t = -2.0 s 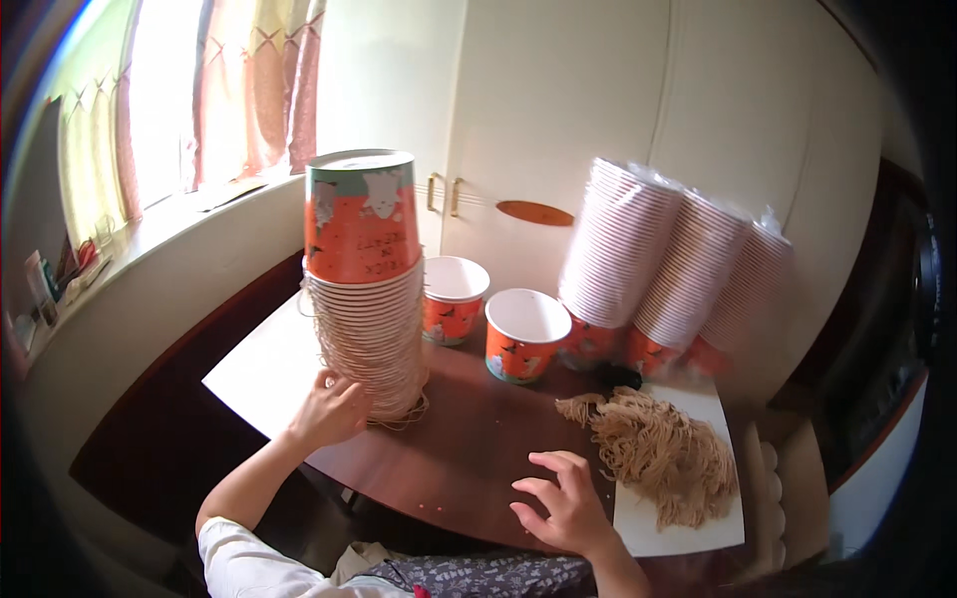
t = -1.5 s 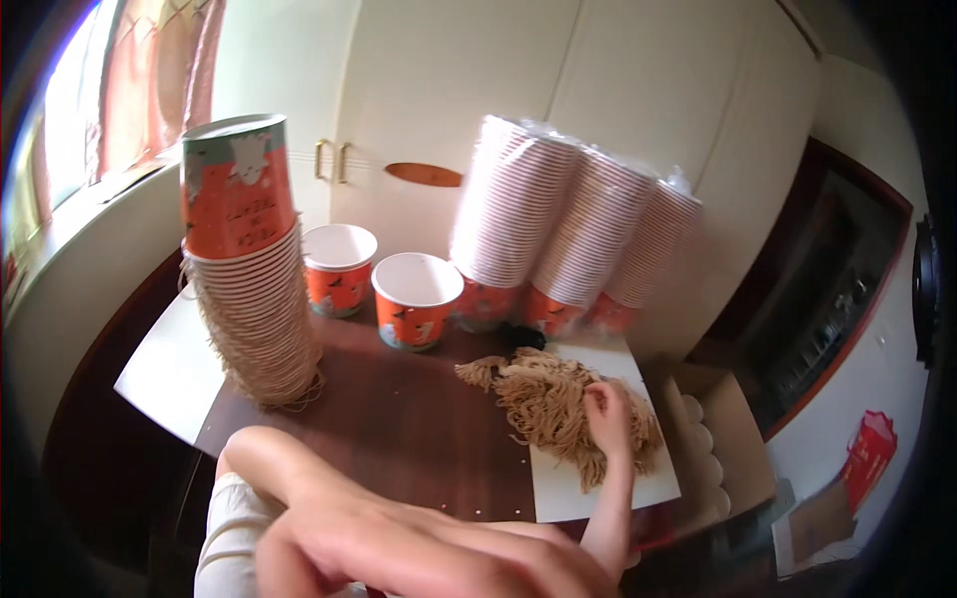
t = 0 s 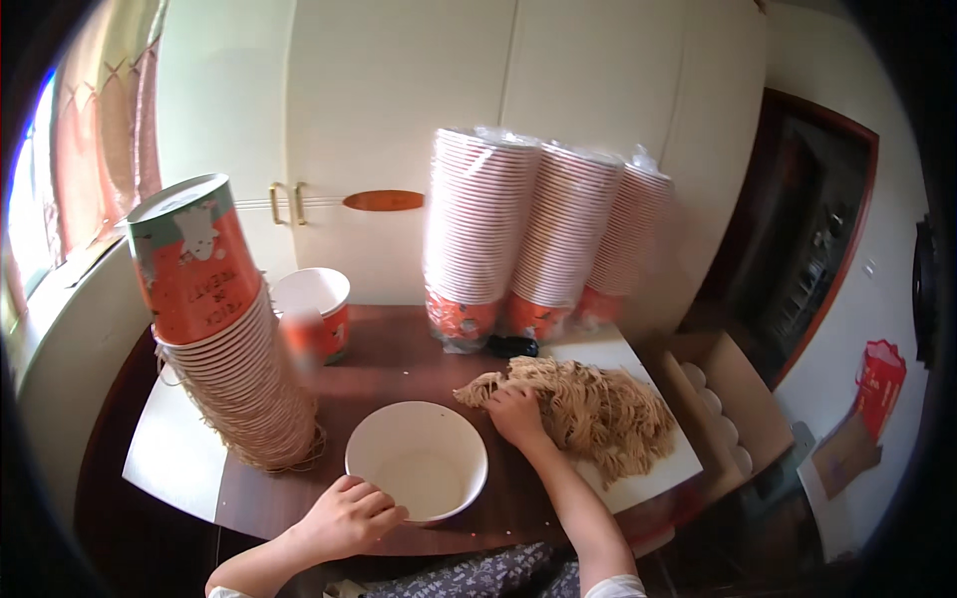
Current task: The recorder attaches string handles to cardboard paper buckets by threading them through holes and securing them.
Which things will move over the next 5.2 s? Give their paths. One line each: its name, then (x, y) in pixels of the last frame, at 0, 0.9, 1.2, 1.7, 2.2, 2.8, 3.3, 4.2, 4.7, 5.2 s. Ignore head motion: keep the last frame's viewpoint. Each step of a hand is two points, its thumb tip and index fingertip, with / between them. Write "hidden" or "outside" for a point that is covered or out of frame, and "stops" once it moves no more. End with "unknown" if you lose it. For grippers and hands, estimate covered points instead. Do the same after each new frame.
orange Halloween paper bucket: (417, 460) (467, 455) (467, 455) (467, 455) (467, 455) (467, 455) (463, 458) (535, 444) (544, 448) (551, 447)
piece of twine string: hidden hidden hidden hidden hidden (540, 448) (531, 446) (523, 482) (531, 475) (532, 475)
left hand: (385, 528)/(402, 515) (493, 497)/(503, 476) (495, 419)/(496, 404) (470, 390)/(467, 380) (497, 453)/(518, 418) (492, 438)/(493, 432) (454, 414)/(453, 402) (484, 449)/(476, 440) (482, 453)/(471, 443) unknown
right hand: (493, 406)/(491, 405) (625, 383)/(622, 387) (579, 410)/(587, 409) (580, 410)/(584, 414) (525, 455)/(530, 449) (599, 490)/(579, 477) (582, 441)/(572, 431) (527, 429)/(518, 425) stops

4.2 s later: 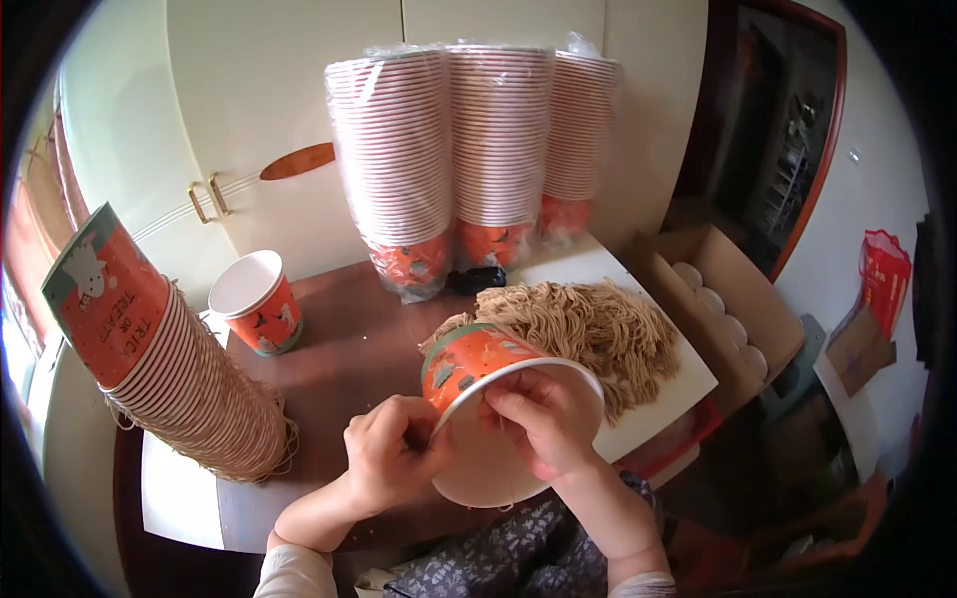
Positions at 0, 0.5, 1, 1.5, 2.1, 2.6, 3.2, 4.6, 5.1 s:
orange Halloween paper bucket: (501, 411) (514, 415) (520, 414) (518, 415) (498, 385) (477, 357) (454, 335) (500, 390) (477, 395)
piece of twine string: (501, 456) (507, 448) (508, 448) (508, 448) (506, 477) (491, 467) (488, 465) (483, 487) (495, 476)
right hand: (493, 390)/(482, 385) (494, 387)/(478, 375) (491, 392)/(477, 377) (492, 392)/(476, 377) (497, 388)/(486, 370) (511, 384)/(500, 347) (512, 385)/(505, 347) (498, 428)/(494, 416) (479, 419)/(476, 411)

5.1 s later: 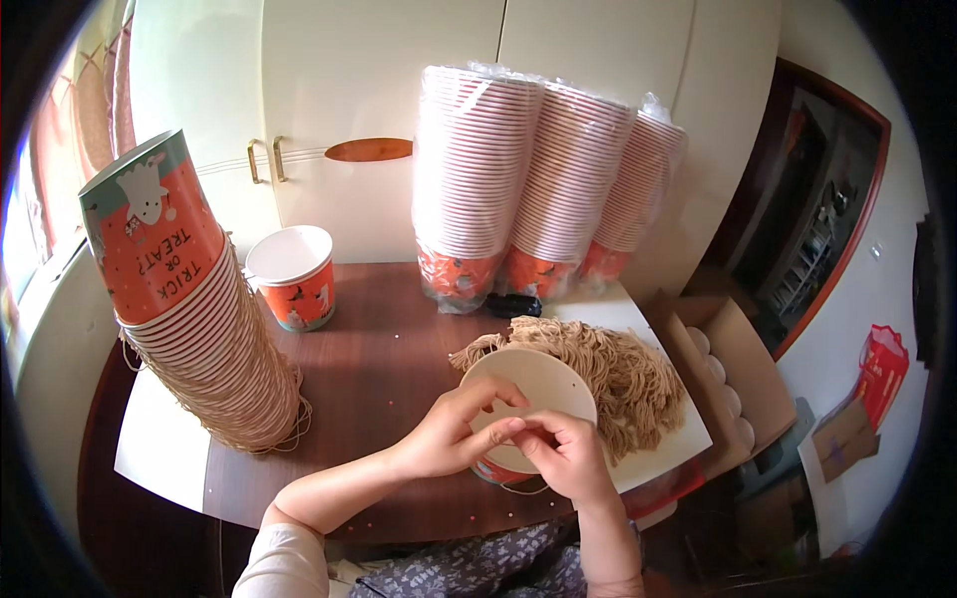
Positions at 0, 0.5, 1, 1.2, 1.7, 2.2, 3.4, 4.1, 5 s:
piece of twine string: (520, 487) (536, 430) (549, 438) (560, 422) (523, 449) (501, 463) (494, 467) (497, 475) (502, 467)
left hand: (519, 426)/(520, 414) (520, 429)/(525, 431) (521, 467)/(529, 462) (519, 456)/(523, 460) (515, 446)/(515, 455) (514, 435)/(509, 444) (511, 431)/(503, 424) (470, 476)/(457, 467) (489, 451)/(493, 444)
right hand: (513, 433)/(511, 425) (552, 425)/(552, 396) (574, 426)/(582, 404) (600, 409)/(603, 396) (513, 478)/(537, 464) (497, 493)/(511, 492) (506, 455)/(518, 440) stops

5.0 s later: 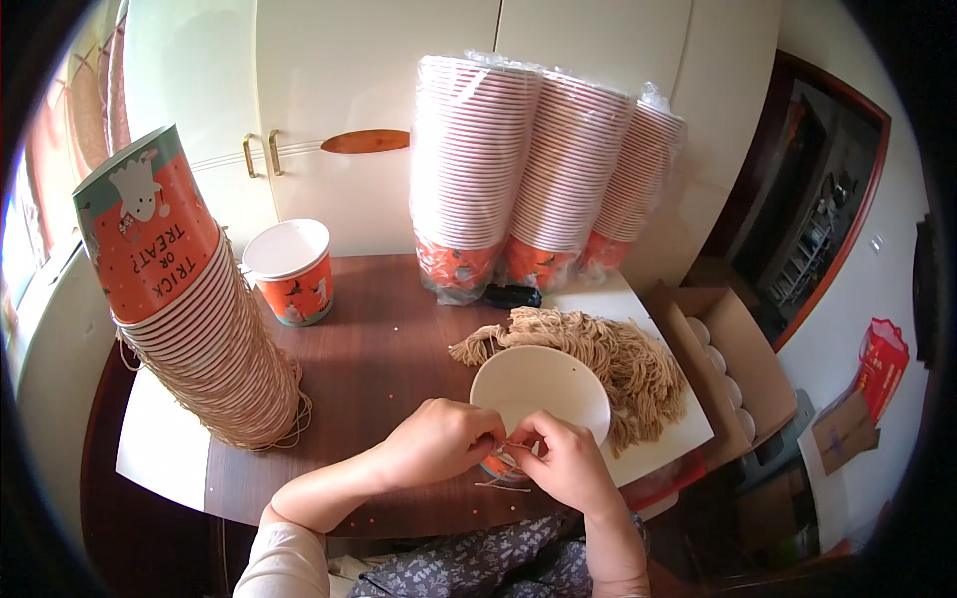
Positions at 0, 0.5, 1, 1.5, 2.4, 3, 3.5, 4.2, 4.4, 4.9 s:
piece of twine string: (504, 460) (504, 461) (505, 461) (507, 458) (500, 461) (511, 452) (516, 451) (512, 451) (510, 447) (530, 431)
left hand: (491, 445)/(495, 438) (495, 454)/(498, 440) (496, 449)/(500, 436) (495, 445)/(502, 436) (498, 441)/(505, 437) (509, 447)/(512, 446) (513, 438)/(515, 437) (513, 423)/(506, 427) (511, 422)/(510, 424) (515, 428)/(514, 429)
right hand: (506, 447)/(522, 439) (509, 448)/(523, 442) (515, 446)/(521, 439) (516, 446)/(522, 436) (513, 445)/(522, 444) (533, 437)/(539, 432) (533, 439)/(540, 432) (522, 442)/(523, 435) (520, 439)/(521, 432) (539, 436)/(543, 429)

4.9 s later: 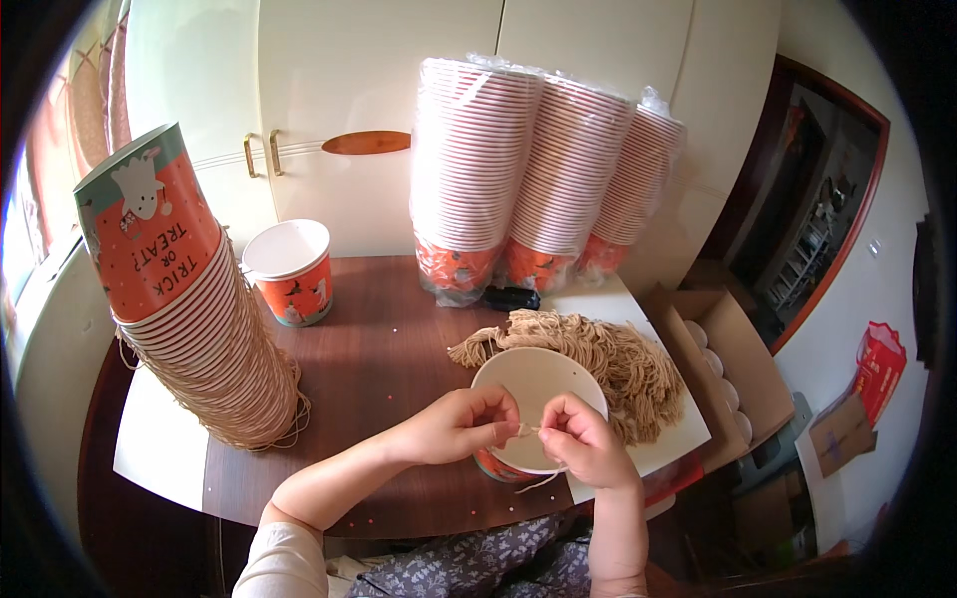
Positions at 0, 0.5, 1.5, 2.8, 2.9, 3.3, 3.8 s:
orange Halloween paper bucket: (537, 411) (537, 411) (528, 411) (513, 419) stops

